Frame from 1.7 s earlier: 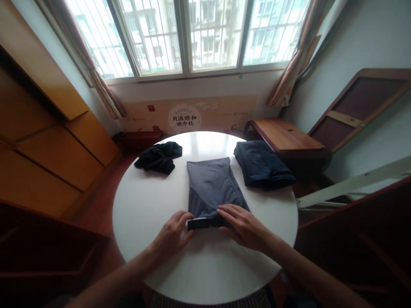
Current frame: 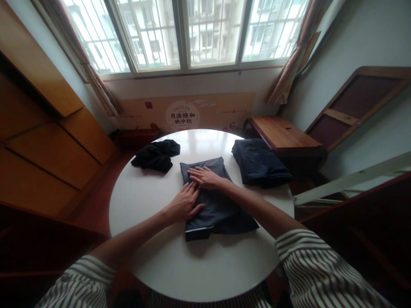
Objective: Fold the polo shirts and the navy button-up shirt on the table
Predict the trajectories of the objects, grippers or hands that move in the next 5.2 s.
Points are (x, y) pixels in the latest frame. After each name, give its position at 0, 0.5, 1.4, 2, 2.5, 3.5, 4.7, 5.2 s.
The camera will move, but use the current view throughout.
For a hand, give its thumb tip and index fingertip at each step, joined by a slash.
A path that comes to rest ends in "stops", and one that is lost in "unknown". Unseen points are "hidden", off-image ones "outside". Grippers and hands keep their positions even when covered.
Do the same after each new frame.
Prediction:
left hand: (204, 205)/(203, 187) (232, 232)/(231, 215) (241, 218)/(237, 217) (233, 246)/(241, 238) (197, 178)/(194, 180) (193, 204)/(193, 186) (180, 186)/(177, 179) (189, 191)/(190, 182)
right hand: (192, 179)/(187, 173) (199, 167)/(195, 163) (215, 160)/(214, 156) (192, 173)/(193, 166) (216, 177)/(226, 177) (230, 189)/(226, 177) (226, 183)/(226, 174) (218, 186)/(218, 175)

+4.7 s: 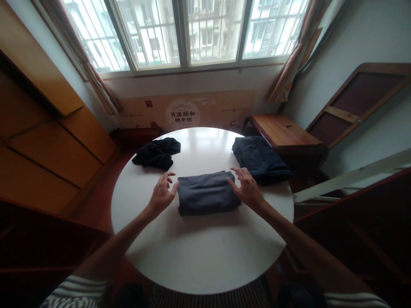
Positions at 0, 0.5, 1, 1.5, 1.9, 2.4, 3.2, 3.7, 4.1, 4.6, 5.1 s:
left hand: (180, 183)/(178, 176) (190, 187)/(190, 179) (189, 203)/(196, 193) (188, 170)/(189, 169) (192, 216)/(198, 202) (200, 190)/(202, 184) (203, 180)/(202, 178) (207, 180)/(207, 177) (239, 190)/(229, 194) (237, 184)/(233, 187) (238, 186)/(234, 188)
right hand: (226, 179)/(226, 171) (218, 182)/(217, 172) (223, 201)/(215, 192) (219, 171)/(222, 167) (216, 200)/(214, 182) (222, 203)/(216, 196) (228, 179)/(230, 178) (228, 179)/(229, 181) (232, 180)/(232, 180) (230, 181)/(223, 181) (231, 181)/(230, 183)

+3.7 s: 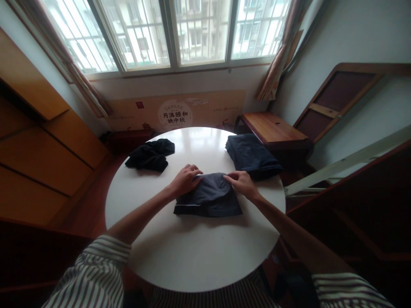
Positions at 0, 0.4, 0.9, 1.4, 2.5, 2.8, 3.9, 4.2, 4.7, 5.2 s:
gray polo shirt: (209, 195) (208, 197) (206, 196) (207, 197) (205, 147) (204, 191) (205, 191) (201, 192) stops
left hand: (202, 179)/(202, 176) (234, 187)/(225, 191) (231, 181)/(228, 184) (233, 183)/(229, 185) (185, 161)/(191, 154) (190, 211)/(195, 205) (195, 205)/(201, 197) (181, 182)/(189, 179) (185, 217)/(191, 206) (183, 215)/(189, 207)
right hand: (223, 177)/(224, 178) (226, 178)/(227, 177) (225, 179)/(218, 179) (225, 178)/(225, 181) (229, 163)/(221, 161) (237, 198)/(227, 200) (207, 180)/(210, 177) (213, 193)/(225, 199) (189, 164)/(191, 165) (182, 169)/(184, 168)

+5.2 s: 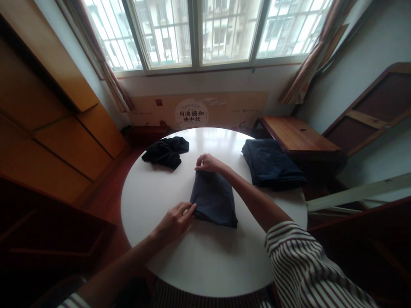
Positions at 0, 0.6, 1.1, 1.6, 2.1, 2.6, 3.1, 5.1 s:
gray polo shirt: (214, 198) (213, 197) (213, 195) (216, 195) (243, 175) (276, 159) (267, 158) (272, 159)
black polo shirt with striped sleeve: (165, 152) (165, 152) (165, 152) (165, 152) (165, 152) (165, 152) (165, 152) (208, 172)
left hand: (192, 215)/(199, 208) (192, 214)/(203, 205) (192, 202)/(196, 200) (215, 171)/(210, 169) (231, 154)/(229, 149) (274, 168)/(269, 169) (275, 173)/(269, 172) (176, 154)/(178, 157)
right hand: (195, 169)/(197, 168) (197, 164)/(204, 169) (213, 158)/(217, 159) (224, 176)/(226, 173) (252, 160)/(247, 156) (272, 137)/(271, 141) (245, 148)/(246, 142) (255, 162)/(250, 158)

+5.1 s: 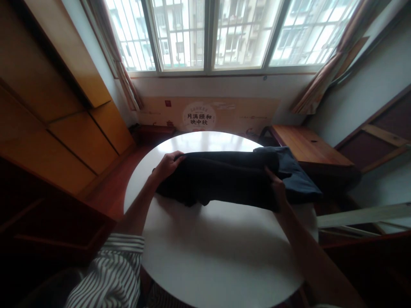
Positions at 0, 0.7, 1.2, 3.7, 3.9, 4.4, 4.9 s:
black polo shirt with striped sleeve: (215, 178) (206, 182) (213, 194) (225, 207) (225, 208) (222, 197) (200, 168)
left hand: (183, 157)/(185, 159) (190, 166)/(189, 171) (188, 166)/(179, 164) (190, 160)/(197, 162) (201, 171)/(198, 175) (162, 176)/(160, 173) (190, 161)/(186, 158)
right hand: (265, 172)/(259, 167) (232, 182)/(234, 183) (242, 179)/(231, 193) unknown

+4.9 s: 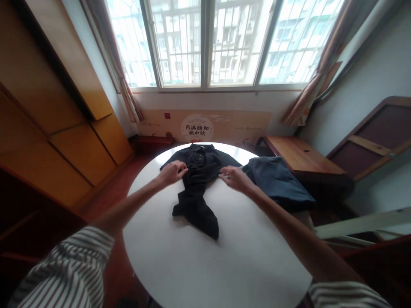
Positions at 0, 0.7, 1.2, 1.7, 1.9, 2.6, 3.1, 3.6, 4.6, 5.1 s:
black polo shirt with striped sleeve: (199, 178) (203, 187) (208, 188) (207, 189) (208, 190) (205, 201) (199, 207) (197, 206) (196, 210) (201, 213)
left hand: (190, 171)/(186, 168) (206, 208)/(210, 203) (198, 200)/(196, 199) (218, 230)/(222, 206) (223, 229)/(231, 211) (166, 219)/(167, 224) (170, 169)/(165, 173) (158, 158)/(153, 154) (145, 216)/(145, 202) (194, 174)/(192, 167)
right hand: (221, 171)/(221, 169) (227, 215)/(222, 212) (240, 203)/(239, 201) (229, 239)/(224, 203) (234, 222)/(224, 209) (269, 240)/(261, 238) (182, 271)/(186, 244) (170, 276)/(174, 268) (207, 278)/(194, 243) (235, 173)/(235, 167)

